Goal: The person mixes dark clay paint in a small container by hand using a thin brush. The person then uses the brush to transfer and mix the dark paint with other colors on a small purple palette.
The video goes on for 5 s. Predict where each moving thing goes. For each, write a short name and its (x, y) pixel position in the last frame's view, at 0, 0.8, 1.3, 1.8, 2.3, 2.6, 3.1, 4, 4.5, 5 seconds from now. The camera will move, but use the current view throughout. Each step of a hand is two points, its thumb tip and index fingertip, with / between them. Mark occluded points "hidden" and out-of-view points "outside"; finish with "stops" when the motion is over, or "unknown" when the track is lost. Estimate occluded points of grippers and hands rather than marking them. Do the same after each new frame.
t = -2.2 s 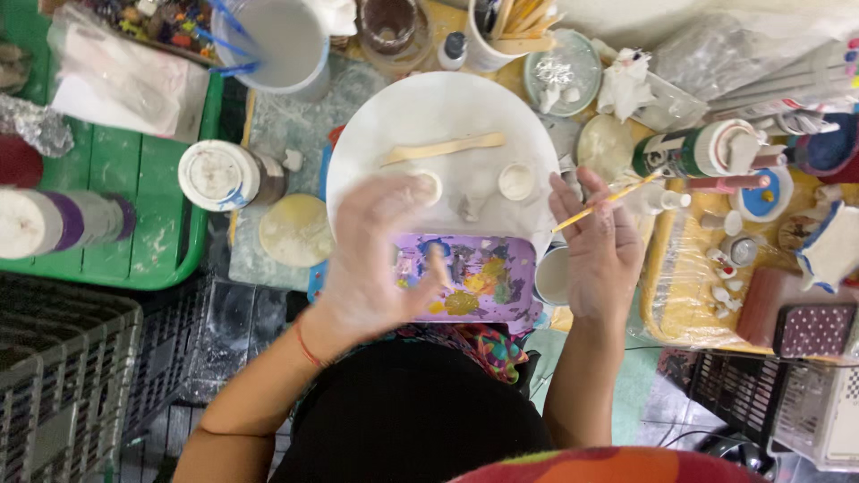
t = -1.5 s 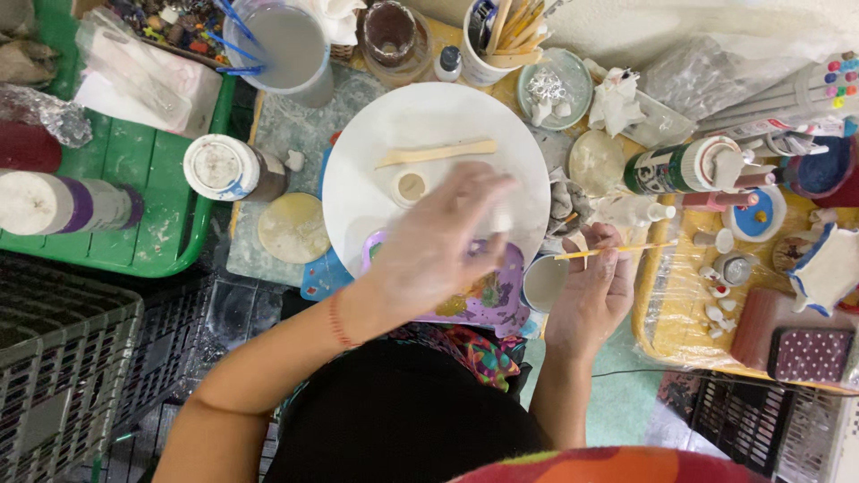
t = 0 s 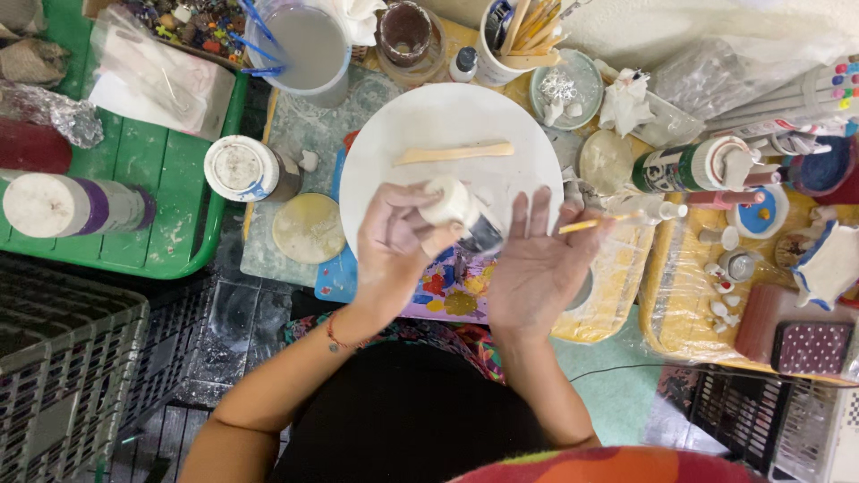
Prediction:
thin yellow paintbrush: (597, 223) (615, 202) (636, 221) (577, 203) (296, 168) (271, 137) (358, 150) (552, 155) (583, 189) (671, 179)
small white paint bottle: (470, 225) (546, 269) (546, 266) (476, 280) (311, 224) (236, 198) (137, 165) stops
small white bottle cap: (444, 200) (511, 280) (505, 269) (430, 296) (155, 194) (159, 160) (100, 160) stops
jar of dark brown paint: (279, 177) (279, 177) (279, 177) (279, 177) (279, 177) (279, 177) (279, 177) (444, 214) (486, 236) (543, 227)
white jar lid: (239, 168) (239, 168) (239, 168) (239, 168) (239, 168) (239, 168) (239, 168) (381, 201) (412, 264) (480, 266)
left hand: (456, 233)/(431, 199) (502, 311)/(507, 271) (513, 306)/(518, 239) (445, 331)/(445, 265) (192, 187)/(146, 175) (190, 157)/(147, 154) (287, 201)/(215, 133) (432, 241)/(385, 125) (462, 289)/(379, 219) (507, 314)/(499, 218)
right hand: (602, 236)/(588, 211) (631, 218)/(615, 188) (651, 230)/(621, 211) (585, 214)/(562, 201) (300, 190)/(282, 190) (272, 150)/(254, 143) (361, 161)/(344, 160) (576, 147)/(548, 150) (599, 193)/(573, 180) (693, 190)/(659, 162)

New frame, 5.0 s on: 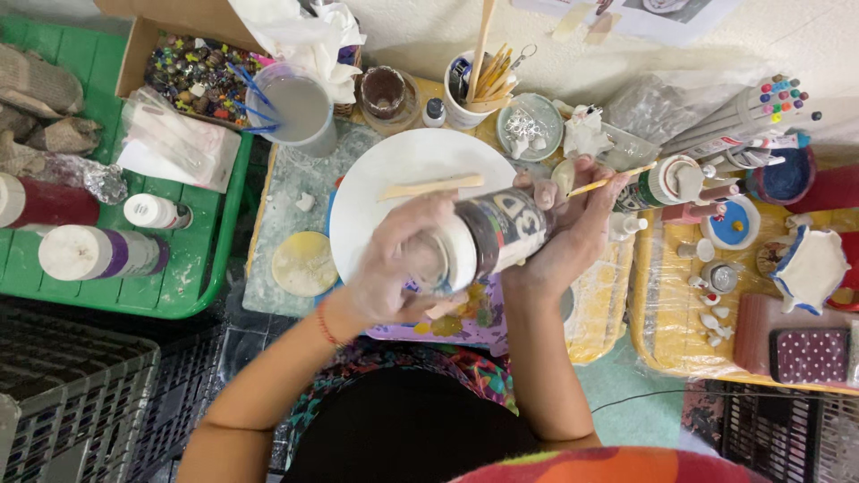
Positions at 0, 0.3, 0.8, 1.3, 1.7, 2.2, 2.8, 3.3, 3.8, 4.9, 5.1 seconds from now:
thin yellow paintbrush: (607, 181) (596, 183) (562, 182) (538, 183) (534, 135) (514, 98) (473, 84) (513, 77) (528, 280) (536, 260) (539, 273)
jar of dark brown paint: (501, 229) (497, 226) (512, 260) (503, 253) (477, 194) (416, 140) (387, 131) (408, 131) stops
white jar lid: (438, 258) (440, 251) (401, 249) (437, 288) (413, 233) (371, 191) (357, 187) (349, 185) (431, 254) (451, 267) (452, 266)
left hand: (472, 304)/(445, 214) (484, 267)/(449, 201) (383, 219)/(422, 213) (385, 256)/(470, 170) (364, 181)/(451, 219) (303, 139)/(396, 106) (300, 147)/(368, 117) (301, 146)/(353, 123) (407, 223)/(435, 223) (429, 240)/(450, 234) (432, 242)/(451, 232)
right hand: (626, 187)/(596, 168) (604, 188)/(587, 172) (579, 179)/(560, 178) (550, 181)/(533, 181) (553, 139)/(538, 123) (520, 102)/(499, 82) (475, 87)/(455, 80) (510, 85)/(493, 71) (501, 271)/(514, 265) (532, 259)/(526, 259) (523, 273)/(532, 267)

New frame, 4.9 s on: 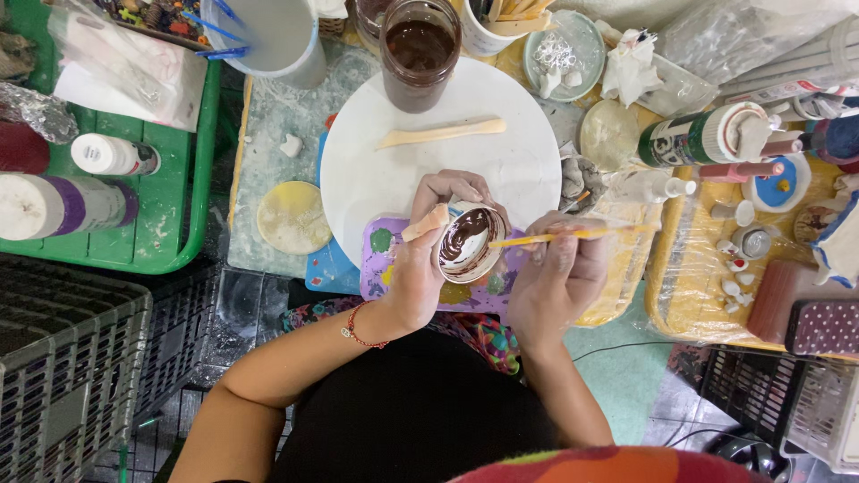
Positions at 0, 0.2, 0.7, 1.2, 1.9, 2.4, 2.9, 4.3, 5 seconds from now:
thin yellow paintbrush: (572, 235) (575, 252) (556, 250) (557, 221) (595, 237) (544, 274) (545, 271) (564, 277) (520, 282)
white jar lid: (468, 240) (470, 240) (472, 242) (475, 235) (426, 27) (432, 57) hidden (415, 79) (414, 86)
left hand: (443, 208)/(469, 199) (447, 212)/(470, 198) (450, 214)/(473, 200) (453, 212)/(473, 188) (454, 66)/outside (449, 75)/(445, 23) unknown
right hand: (567, 234)/(559, 232) (556, 253)/(566, 244) (536, 248)/(547, 242) (561, 219)/(544, 222) (589, 243)/(583, 237) (533, 267)/(538, 266) (531, 261)/(536, 260) (552, 271)/(555, 269) (505, 274)/(514, 269)

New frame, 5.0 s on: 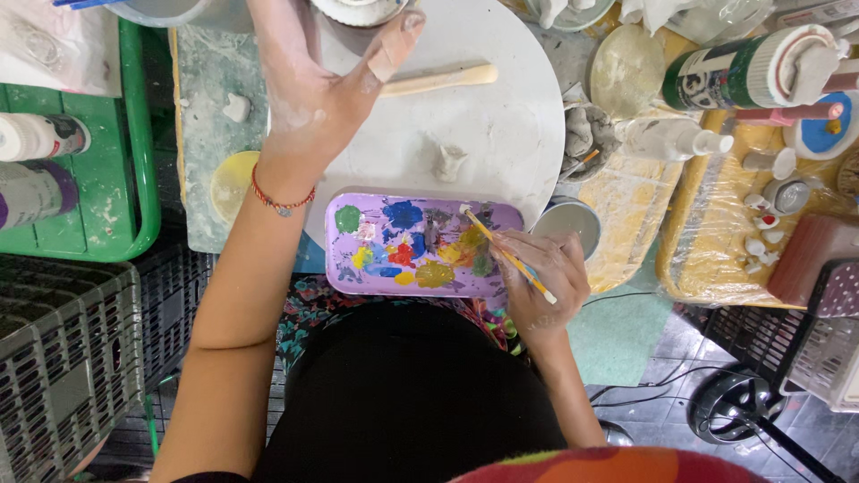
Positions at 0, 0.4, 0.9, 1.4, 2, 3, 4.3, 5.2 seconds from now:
thin yellow paintbrush: (511, 256) (518, 259) (499, 265) (499, 265) (533, 262) (567, 268) (539, 256) (533, 263)
white jar lid: (360, 7) (351, 24) (351, 24) (351, 24) (351, 24) (351, 24) hidden hidden
left hand: (409, 44)/outside (410, 229)/(397, 207) (416, 226)/(404, 204) (407, 221)/(399, 206) (406, 221)/(398, 207) (407, 222)/(399, 208) (408, 222)/(400, 207) (409, 221)/(413, 186)
right hand: (495, 246)/(504, 241) (504, 247)/(512, 243) (486, 254)/(496, 249) (486, 254)/(496, 249) (520, 245)/(528, 247) (563, 254)/(565, 253) (523, 254)/(531, 243) (514, 258)/(525, 251)

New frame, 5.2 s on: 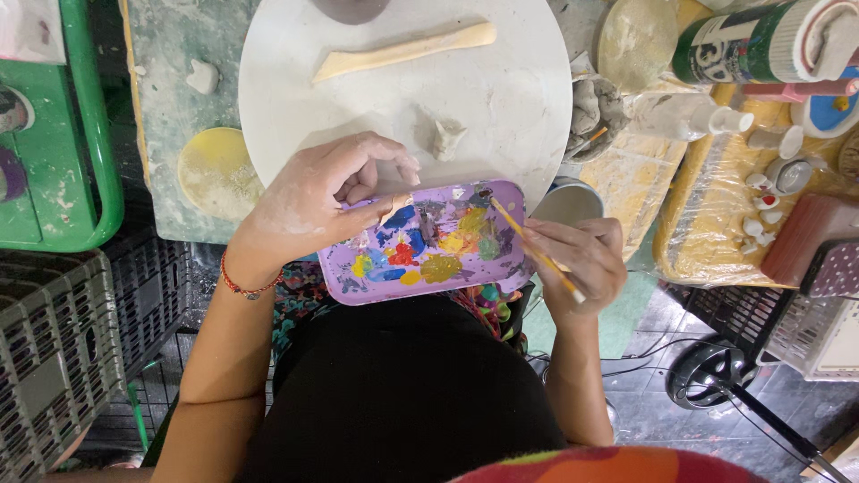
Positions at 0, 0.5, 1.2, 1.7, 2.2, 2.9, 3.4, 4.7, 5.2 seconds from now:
thin yellow paintbrush: (537, 248) (532, 246) (556, 248) (499, 243) stops
right hand: (516, 242)/(528, 236) (516, 244)/(528, 233) (555, 242)/(557, 240) (478, 227)/(491, 221) (474, 229)/(484, 223) (476, 228)/(484, 224) stops

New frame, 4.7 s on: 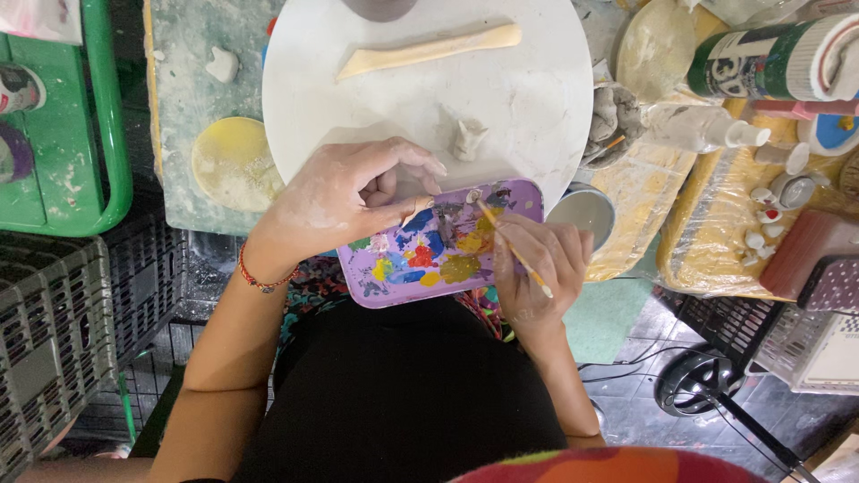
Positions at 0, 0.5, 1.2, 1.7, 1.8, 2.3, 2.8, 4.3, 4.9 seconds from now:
thin yellow paintbrush: (514, 248) (514, 250) (520, 247) (517, 248) (520, 248) (516, 249) (521, 245) (545, 247) (602, 264)
left hand: (426, 211)/(437, 169) (426, 212)/(437, 169) (428, 213)/(436, 171) (426, 213)/(436, 171) (426, 212)/(437, 170) (426, 212)/(436, 169) (425, 211)/(436, 169) (427, 210)/(438, 168) (411, 264)/(493, 251)
right hand: (499, 229)/(505, 224) (496, 234)/(501, 229) (499, 228)/(505, 226) (501, 227)/(507, 225) (499, 228)/(504, 226) (501, 230)/(506, 226) (505, 228)/(512, 226) (532, 233)/(540, 233) (616, 269)/(588, 265)

